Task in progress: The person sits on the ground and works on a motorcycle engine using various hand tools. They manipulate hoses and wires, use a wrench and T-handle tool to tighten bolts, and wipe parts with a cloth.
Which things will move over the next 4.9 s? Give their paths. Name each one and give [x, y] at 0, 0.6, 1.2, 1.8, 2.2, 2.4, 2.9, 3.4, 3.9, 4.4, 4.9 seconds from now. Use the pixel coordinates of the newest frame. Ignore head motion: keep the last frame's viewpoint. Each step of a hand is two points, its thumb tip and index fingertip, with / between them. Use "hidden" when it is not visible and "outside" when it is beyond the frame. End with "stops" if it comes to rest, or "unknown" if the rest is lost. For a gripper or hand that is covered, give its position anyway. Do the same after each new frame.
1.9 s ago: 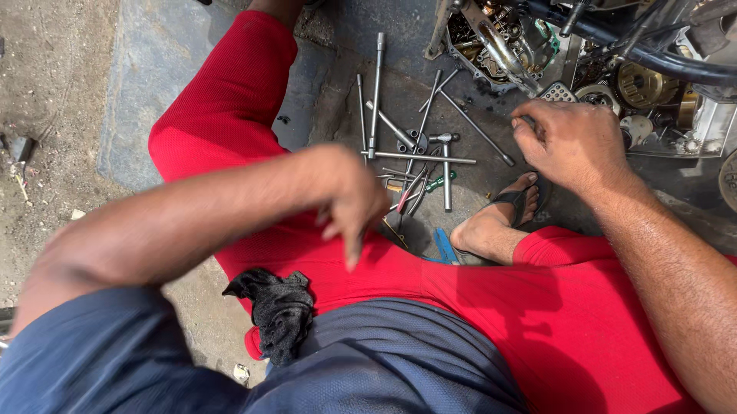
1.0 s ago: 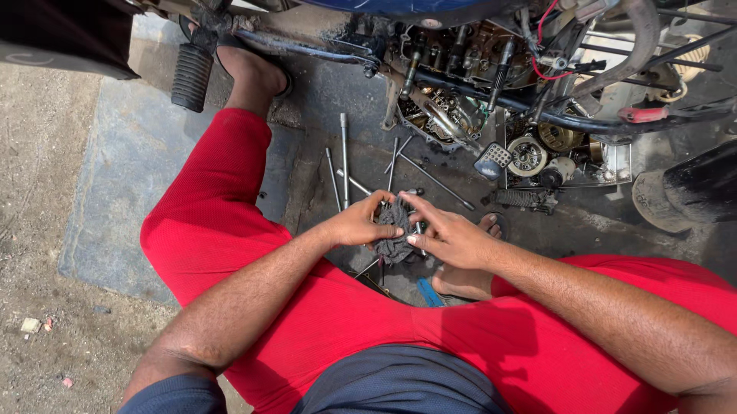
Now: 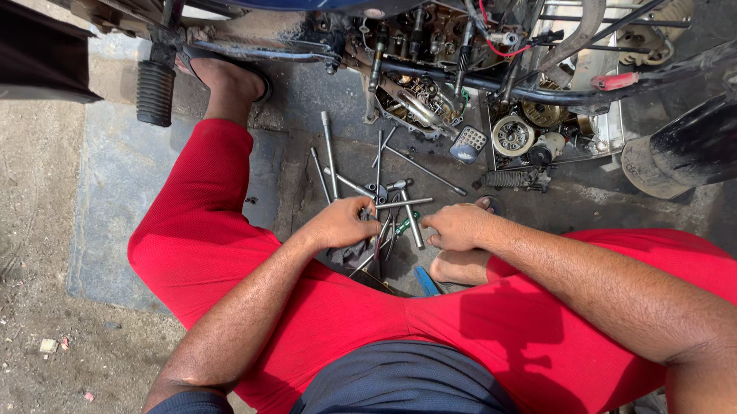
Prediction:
dark grey cloth rag: [351, 248] [237, 187] [257, 178] [272, 182] [286, 188] [288, 190] [296, 190] [312, 188] [293, 113] [442, 121] [437, 137]
thin T-handle socket wrench: [379, 170] [379, 170] [379, 170] [376, 224] [490, 145] [485, 128] hidden hidden hidden hidden hidden
left hand: [378, 224]/[370, 216] [205, 152]/[204, 152] [232, 146]/[241, 153] [261, 153]/[258, 149] [277, 156]/[273, 154] [281, 160]/[277, 158] [292, 163]/[287, 157] [304, 157]/[306, 152] [254, 95]/[245, 87] [373, 81]/[398, 97] [425, 136]/[435, 136]
right hand: [431, 243]/[423, 225] [393, 193]/[393, 185] [362, 225]/[366, 213] [385, 221]/[386, 235] [482, 167]/[492, 169] [470, 179]/[472, 155] [430, 226]/[419, 217] [416, 223]/[414, 213] [347, 132]/[310, 78] [542, 114]/[531, 69] [485, 169]/[488, 148]

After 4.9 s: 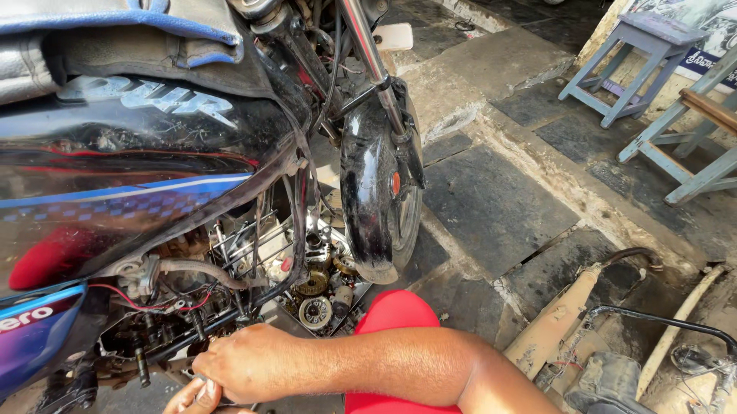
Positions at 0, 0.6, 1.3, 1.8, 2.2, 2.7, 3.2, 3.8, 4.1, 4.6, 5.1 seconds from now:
dark grey cloth rag: [164, 397] outside [238, 393] [240, 395] [235, 397] [234, 398] [234, 399] [236, 396] stops
left hand: [217, 385]/[233, 375] [88, 381]/[160, 365] [234, 381]/[218, 405] [233, 382]/[220, 412] [230, 383]/[221, 403] [229, 383]/[222, 407] [229, 384]/[222, 408] [230, 383]/[219, 410] [232, 383]/[215, 413] [232, 382]/[219, 412] [232, 384]/[223, 408]
right hand: [218, 385]/[213, 371] outside/[142, 373] [246, 389]/[193, 373] [253, 394]/[195, 376] [258, 386]/[192, 378] [258, 387]/[191, 377] [258, 385]/[194, 378] [251, 394]/[188, 379] [244, 412]/[190, 380] outside/[190, 379] [251, 412]/[194, 381]

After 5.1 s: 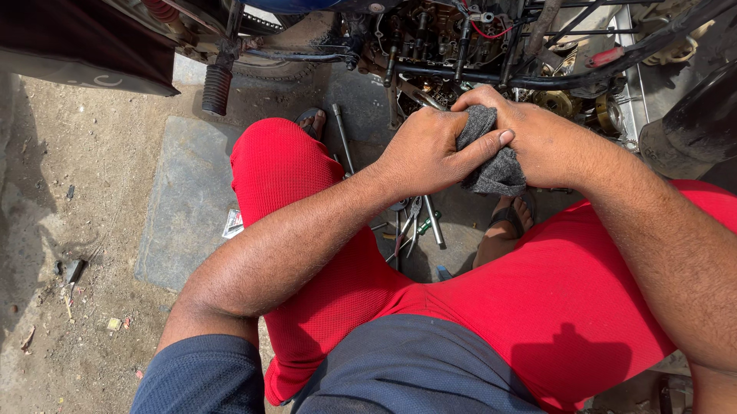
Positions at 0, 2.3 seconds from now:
dark grey cloth rag: [491, 154] [405, 69]
left hand: [503, 140]/[464, 153] [374, 21]/[385, 27]
right hand: [482, 176]/[458, 107] [442, 138]/[491, 27]

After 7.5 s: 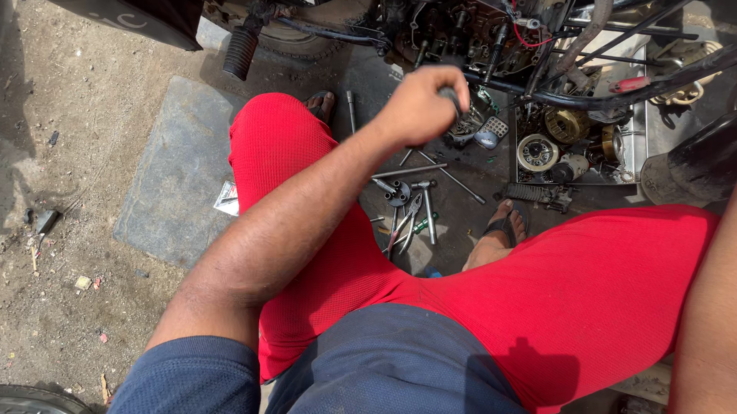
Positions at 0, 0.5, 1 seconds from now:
left hand: [449, 105]/[463, 107] [379, 69]/[410, 79] [384, 50]/[425, 51]

